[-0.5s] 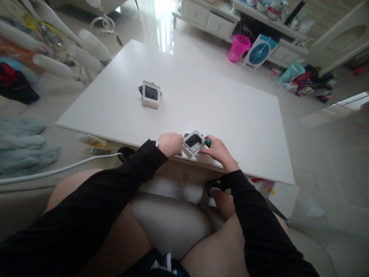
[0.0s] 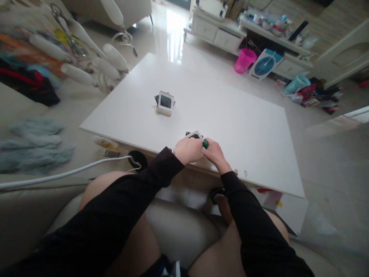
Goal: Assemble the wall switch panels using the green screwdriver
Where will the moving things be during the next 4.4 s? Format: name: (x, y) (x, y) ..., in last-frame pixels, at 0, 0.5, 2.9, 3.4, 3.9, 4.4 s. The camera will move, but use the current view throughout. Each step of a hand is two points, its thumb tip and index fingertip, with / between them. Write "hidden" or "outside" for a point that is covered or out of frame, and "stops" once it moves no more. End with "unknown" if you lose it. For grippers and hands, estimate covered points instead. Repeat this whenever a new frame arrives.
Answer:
green screwdriver: (205, 145) (174, 129) (174, 125) stops
white square cover frame: (194, 136) (163, 123) (104, 132) (107, 133) (118, 120) (138, 108)
black switch panel: (194, 136) (166, 122) (144, 111) stops
white mounting box: (193, 140) (164, 129) (142, 119) stops
left hand: (200, 152)/(199, 151) (211, 137)/(210, 139) (217, 134)/(228, 109) (213, 125)/(223, 96) (218, 129)/(229, 99) (217, 128)/(227, 100)
right hand: (199, 149)/(201, 146) (164, 133)/(169, 130) (166, 145)/(158, 140) (126, 150)/(118, 145) (139, 133)/(127, 122) (147, 120)/(146, 107)

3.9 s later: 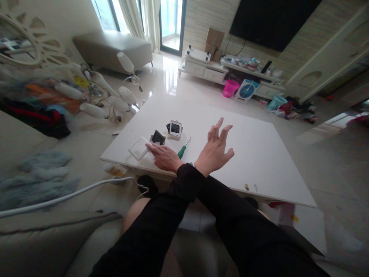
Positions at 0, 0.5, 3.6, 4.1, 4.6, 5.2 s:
white square cover frame: (140, 148) (156, 137) (164, 124) stops
right hand: (155, 158)/(145, 149) (161, 145)/(160, 134) (210, 150)/(219, 167) stops

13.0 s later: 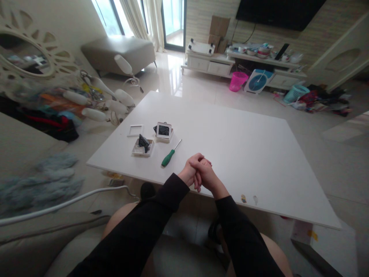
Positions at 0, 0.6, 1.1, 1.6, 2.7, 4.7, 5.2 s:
left hand: (203, 156)/(209, 163) (202, 157)/(209, 163) (202, 157)/(210, 164) (201, 157)/(210, 164) (204, 155)/(209, 164) (195, 151)/(196, 151) (171, 148)/(166, 139)
right hand: (189, 160)/(200, 179) (189, 160)/(199, 180) (190, 160)/(200, 180) (189, 161)/(200, 180) (189, 160)/(200, 180) (188, 156)/(189, 176) (194, 170)/(195, 175)

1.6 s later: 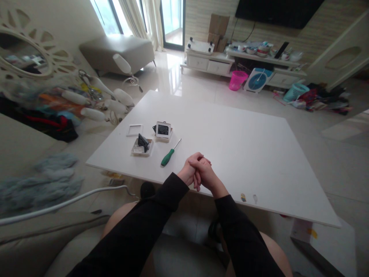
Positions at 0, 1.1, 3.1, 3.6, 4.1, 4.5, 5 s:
white square cover frame: (163, 129) (163, 129) (163, 129) (165, 130) (167, 135) (176, 131) (207, 154)
black switch panel: (163, 129) (163, 129) (163, 129) (164, 130) (167, 135) (175, 131) (205, 154)
white mounting box: (163, 135) (163, 135) (163, 135) (165, 135) (168, 139) (177, 137) (205, 158)
left hand: (201, 156)/(209, 163) (203, 155)/(209, 163) (195, 151)/(196, 151) (171, 147)/(166, 138) (168, 146)/(165, 146) (175, 143)/(172, 144) (196, 165)/(196, 165)
right hand: (189, 160)/(199, 179) (188, 160)/(199, 179) (188, 156)/(189, 175) (194, 169)/(195, 174) (196, 170)/(195, 174) (198, 169)/(196, 172) (203, 166)/(202, 168)

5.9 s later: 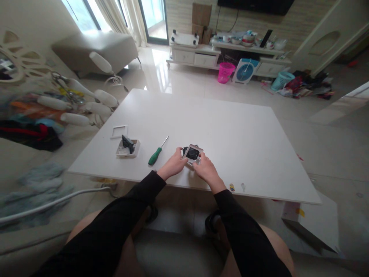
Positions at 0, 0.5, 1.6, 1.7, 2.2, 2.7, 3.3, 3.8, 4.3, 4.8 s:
white square cover frame: (193, 154) (190, 158) (189, 158) (190, 157) (193, 152) (207, 150) (209, 162) (202, 166) stops
black switch panel: (192, 154) (190, 158) (190, 158) (190, 158) (189, 157) (186, 158) (186, 152) (194, 146) (197, 156) (203, 149)
white mounting box: (193, 159) (190, 163) stops
left hand: (185, 158)/(183, 150) (184, 161)/(186, 155) (185, 156)/(186, 156) (185, 155)/(185, 157) (187, 150)/(187, 150) (180, 158)/(182, 153) (178, 152)/(181, 147) (181, 149)/(181, 144) (184, 154)/(191, 154) (182, 156)/(186, 155)
right hand: (194, 163)/(197, 157) (193, 166)/(195, 159) (194, 165)/(194, 162) (194, 165)/(193, 163) (200, 153)/(199, 151) (216, 152)/(212, 146) (217, 159)/(212, 155) (207, 147)/(205, 149) (197, 151)/(201, 148) (206, 149)/(211, 147)

